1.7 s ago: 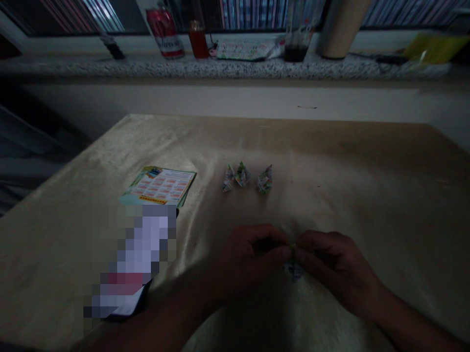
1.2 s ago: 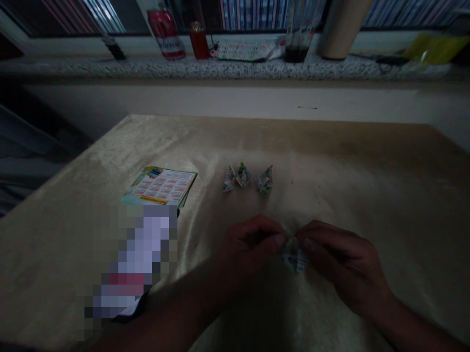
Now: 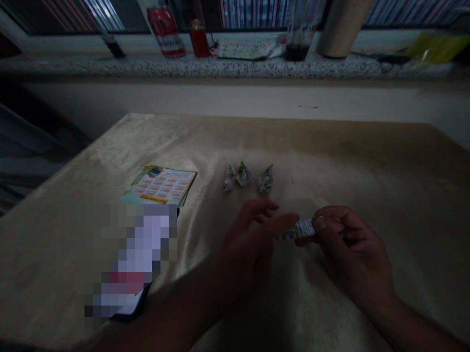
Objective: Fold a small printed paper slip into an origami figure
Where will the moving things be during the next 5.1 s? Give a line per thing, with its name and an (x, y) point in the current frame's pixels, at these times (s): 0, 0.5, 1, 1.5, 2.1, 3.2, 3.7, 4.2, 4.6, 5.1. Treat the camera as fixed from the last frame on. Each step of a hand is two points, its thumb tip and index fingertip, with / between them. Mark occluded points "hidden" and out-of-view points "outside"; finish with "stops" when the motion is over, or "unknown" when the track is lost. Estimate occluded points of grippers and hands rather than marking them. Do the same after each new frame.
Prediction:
folded printed paper boat: (300, 229) (290, 233) (292, 248) (291, 250) (295, 253) (293, 244) (294, 245) (292, 240) stops
left hand: (269, 236)/(293, 220) (283, 240)/(291, 236) (288, 250)/(296, 251) (294, 259)/(300, 260) (294, 261)/(297, 264) (293, 250)/(291, 253) (293, 251)/(290, 249) (290, 252)/(286, 237) (294, 250)/(291, 242) (292, 238)/(297, 251)
right hand: (316, 218)/(316, 220) (303, 241)/(299, 230) (300, 251)/(290, 243) (302, 254)/(297, 255) (301, 256)/(297, 259) (298, 246)/(296, 256) (293, 253)/(297, 245) (295, 247)/(301, 262) (297, 246)/(302, 263) (306, 236)/(312, 267)

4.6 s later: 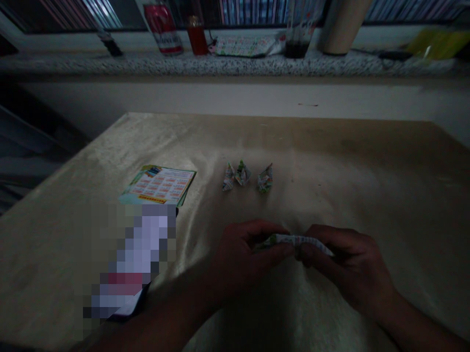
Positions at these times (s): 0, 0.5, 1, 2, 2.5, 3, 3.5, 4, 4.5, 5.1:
folded printed paper boat: (294, 242) (295, 241) (291, 235) (295, 231) (295, 230) (287, 231) (288, 225) (287, 225) (285, 224) (270, 177)
left hand: (293, 250)/(291, 242) (291, 238)/(296, 251) (287, 233)/(293, 244) (290, 244)/(293, 229) (287, 249)/(285, 233) (287, 241)/(285, 238) (293, 240)/(286, 235) (296, 243)/(285, 236) (290, 235)/(287, 234) (281, 231)/(275, 222)
right hand: (297, 246)/(302, 263) (306, 236)/(312, 267) (301, 234)/(292, 240) (297, 244)/(296, 221) (296, 237)/(285, 217) (294, 236)/(297, 225) (296, 241)/(288, 235) (287, 247)/(286, 238) (285, 244)/(279, 243) (270, 179)/(271, 184)

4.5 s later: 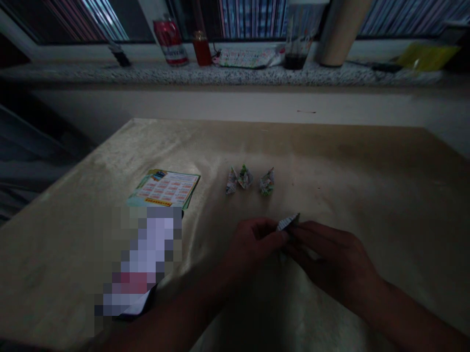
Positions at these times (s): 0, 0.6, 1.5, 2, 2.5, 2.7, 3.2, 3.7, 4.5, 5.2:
folded printed paper boat: (287, 226) (271, 181) (263, 181) stops
colorful printed paper slip: (166, 189) (166, 189) (166, 189) (166, 189) (166, 192) (168, 192) (254, 216) (298, 241) (286, 251) (276, 252)
left hand: (292, 236)/(289, 235) (283, 232)/(277, 224) (278, 241)/(280, 235) (268, 271)/(261, 263) (270, 275)/(262, 265) (267, 274)/(262, 266) (278, 270)/(275, 266) (272, 252)/(274, 247) (268, 253)/(276, 247) (252, 247)/(259, 235)
right hand: (287, 244)/(282, 243) (272, 183)/(273, 188) (268, 174)/(267, 177) (195, 193)/(195, 192) (198, 203)/(192, 197) (202, 191)/(206, 194) (274, 212)/(280, 222) (327, 218)/(321, 225) (294, 260)/(283, 248) (282, 261)/(274, 249)

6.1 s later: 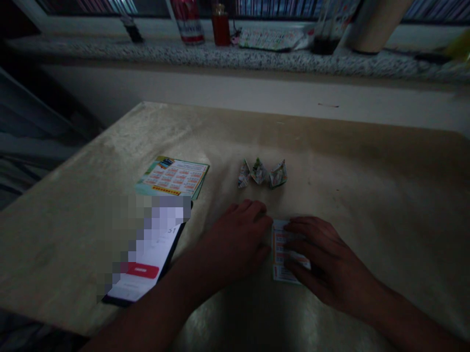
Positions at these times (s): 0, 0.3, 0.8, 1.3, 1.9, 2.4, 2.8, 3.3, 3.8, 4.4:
left hand: (264, 246)/(271, 231) (264, 245)/(270, 231) (264, 245)/(269, 230) (265, 245)/(270, 230) (280, 256)/(285, 255) (278, 259)/(281, 260) (276, 261)/(290, 255) (280, 269)/(297, 257) (277, 266)/(297, 256) (281, 272)/(299, 256)
right hand: (290, 263)/(283, 249) (289, 264)/(284, 250) (290, 264)/(283, 248) (290, 264)/(284, 250) (292, 265)/(280, 250) (310, 275)/(290, 259) (322, 274)/(303, 264) (305, 244)/(309, 236) (305, 225)/(303, 230) (317, 285)/(300, 233)

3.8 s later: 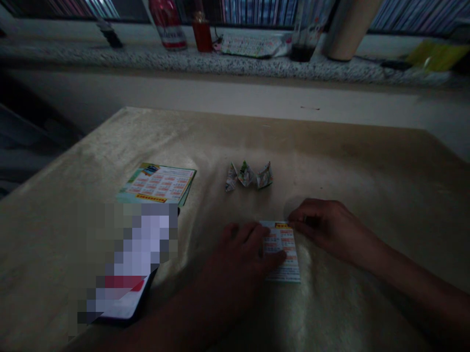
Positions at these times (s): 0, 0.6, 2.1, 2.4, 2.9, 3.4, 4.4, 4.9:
colorful printed paper slip: (280, 251) (279, 251) (289, 247) (295, 261) (291, 247) (291, 267) (289, 263) (293, 261)
left hand: (266, 267)/(286, 255) (270, 272)/(287, 255) (285, 245)/(284, 235) (287, 249)/(292, 250) (293, 256)/(299, 253) (298, 266)/(297, 253) (290, 254)/(291, 257) (290, 255)/(294, 260)
right hand: (293, 224)/(291, 230) (306, 283)/(288, 232) (304, 246)/(300, 242) (308, 249)/(306, 251) (316, 253)/(311, 254) (309, 269)/(307, 277) (305, 256)/(296, 253) (306, 257)/(300, 251)

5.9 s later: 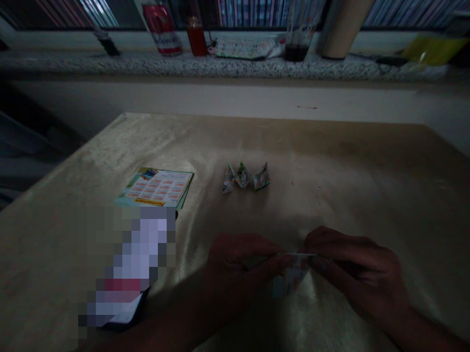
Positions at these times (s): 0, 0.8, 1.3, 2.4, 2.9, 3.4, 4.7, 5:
colorful printed paper slip: (291, 270) (291, 270) (291, 270) (290, 283) (289, 292) (270, 249) (304, 243) (294, 249)
left hand: (290, 259)/(291, 267) (289, 263)/(291, 269) (286, 263)/(293, 269) (289, 260)/(288, 272) (290, 256)/(290, 268) (260, 222)/(262, 230) (283, 253)/(277, 225) (265, 254)/(285, 220)
right hand: (311, 260)/(302, 263) (313, 263)/(309, 264) (312, 261)/(307, 260) (301, 260)/(300, 272) (294, 264)/(296, 278) (301, 250)/(299, 263) (302, 243)/(305, 208) (308, 239)/(300, 239)

